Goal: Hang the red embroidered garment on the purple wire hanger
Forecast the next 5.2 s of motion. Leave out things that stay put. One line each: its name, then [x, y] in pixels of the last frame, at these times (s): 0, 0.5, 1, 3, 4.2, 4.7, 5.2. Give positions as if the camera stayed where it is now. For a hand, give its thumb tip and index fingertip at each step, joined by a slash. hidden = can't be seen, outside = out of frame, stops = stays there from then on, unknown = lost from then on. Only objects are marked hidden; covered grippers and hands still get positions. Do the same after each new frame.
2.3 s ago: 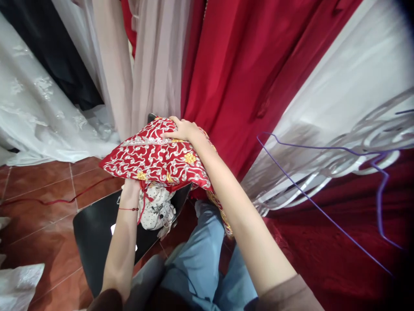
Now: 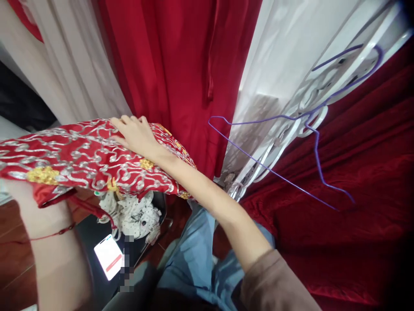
red embroidered skirt: [103, 160] [194, 31] [244, 211] [241, 219] [240, 220] [234, 184] [242, 193]
purple wire hanger: [298, 143] [298, 143] [298, 143] [305, 146] [295, 155] [292, 155] [290, 155]
dark red textured dress with ribbon: [343, 199] [343, 199] [343, 199] outside hidden hidden hidden

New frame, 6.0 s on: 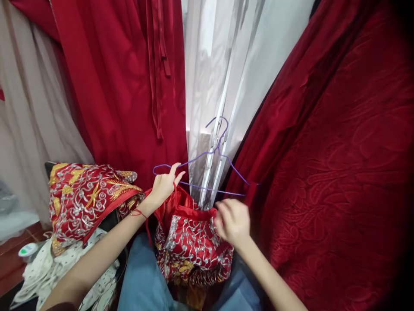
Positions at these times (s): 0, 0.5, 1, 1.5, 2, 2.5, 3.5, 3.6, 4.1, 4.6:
red embroidered skirt: [191, 238] [190, 246] [196, 237] [199, 240] [198, 236] [198, 252] [161, 235] [158, 231] [164, 235] [171, 232]
purple wire hanger: [212, 166] [210, 163] [210, 163] [210, 163] [210, 163] [212, 164] [223, 169] [224, 169] [220, 173] [221, 173]
left hand: [183, 173]/[177, 165] [189, 185]/[183, 183] [166, 222]/[170, 206] [162, 195]/[163, 198] [172, 188]/[169, 194] [174, 188]/[170, 193] [165, 164]/[157, 164] [162, 163]/[154, 163] [170, 162]/[165, 165] unknown
right hand: [219, 211]/[217, 198] [182, 234]/[185, 229] [216, 203]/[211, 206] [223, 215]/[228, 224] [245, 189]/[241, 186] [236, 176]/[240, 162] [250, 178]/[257, 182] [251, 178]/[257, 182] [246, 179]/[252, 184] [246, 181]/[252, 187]

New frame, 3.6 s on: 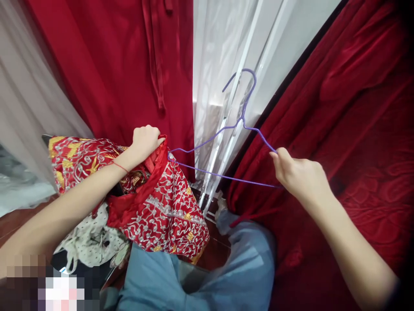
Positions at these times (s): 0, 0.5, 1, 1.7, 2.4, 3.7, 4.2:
red embroidered skirt: [163, 207] [168, 212] [175, 210] [186, 208] [186, 214] [198, 219] [204, 215]
purple wire hanger: [236, 147] [231, 150] [233, 151] [243, 151] [243, 153] [237, 161] [238, 158]
left hand: [165, 138]/[156, 138] [174, 136]/[167, 141] unknown
right hand: [270, 157]/[276, 162] [264, 158]/[270, 164] [264, 160]/[269, 168] [250, 167]/[256, 153] [197, 248]/[193, 233] [246, 264]/[251, 271] [246, 249]/[249, 254]

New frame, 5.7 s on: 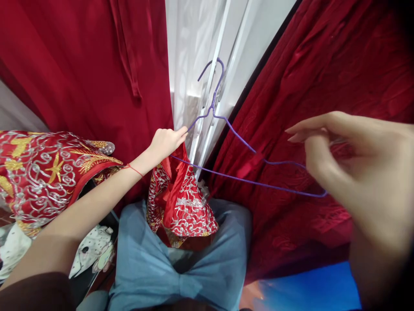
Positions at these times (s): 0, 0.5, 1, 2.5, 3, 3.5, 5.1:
red embroidered skirt: [182, 203] [178, 206] [176, 213] [81, 59] [40, 194] [33, 193] hidden
purple wire hanger: [223, 147] [223, 147] [251, 133] [204, 134] stops
left hand: [185, 135]/[182, 132] [185, 134]/[181, 132] [180, 165]/[168, 158] unknown
right hand: [314, 138]/[290, 137] [184, 215]/[177, 203] [194, 214]/[195, 211] outside [54, 184]/[17, 172] [76, 197]/[33, 184] unknown

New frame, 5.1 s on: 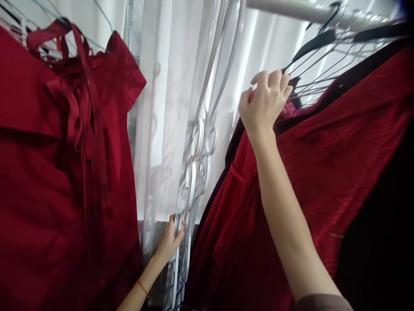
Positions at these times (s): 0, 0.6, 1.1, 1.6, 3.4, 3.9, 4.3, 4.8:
dark red textured dress with ribbon: [298, 190] [288, 196] [290, 205] [282, 209] [294, 217] [278, 208] [241, 258] outside
left hand: [182, 226]/[182, 218] [212, 100]/[196, 75] [203, 97]/[190, 75] [197, 54]/[200, 1] [181, 62]/[189, 60] unknown
right hand: [251, 85]/[249, 77] [290, 68]/[300, 50] [292, 72]/[315, 49] [290, 66]/[321, 47] [324, 63]/[329, 94] [208, 207]/[208, 193] [221, 275]/[217, 255] outside/[181, 302]

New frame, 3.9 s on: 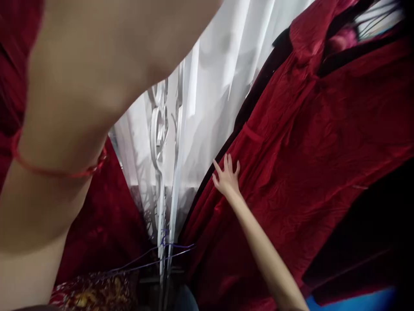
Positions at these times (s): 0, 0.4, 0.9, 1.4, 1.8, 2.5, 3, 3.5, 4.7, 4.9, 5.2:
red embroidered skirt: [94, 292] [94, 292] [94, 292] outside outside [72, 267] outside outside [147, 274] [150, 272] [155, 265]
purple wire hanger: [162, 253] [162, 253] [162, 253] [162, 253] [162, 253] [162, 253] [162, 253] [162, 253] [162, 253] [162, 253] [158, 261]
dark red textured dress with ribbon: [291, 164] [238, 207] [222, 289] stops
right hand: [215, 172]/[214, 159] [221, 219]/[218, 206] [203, 249]/[198, 243] outside outside [86, 289]/[83, 281] outside outside unknown

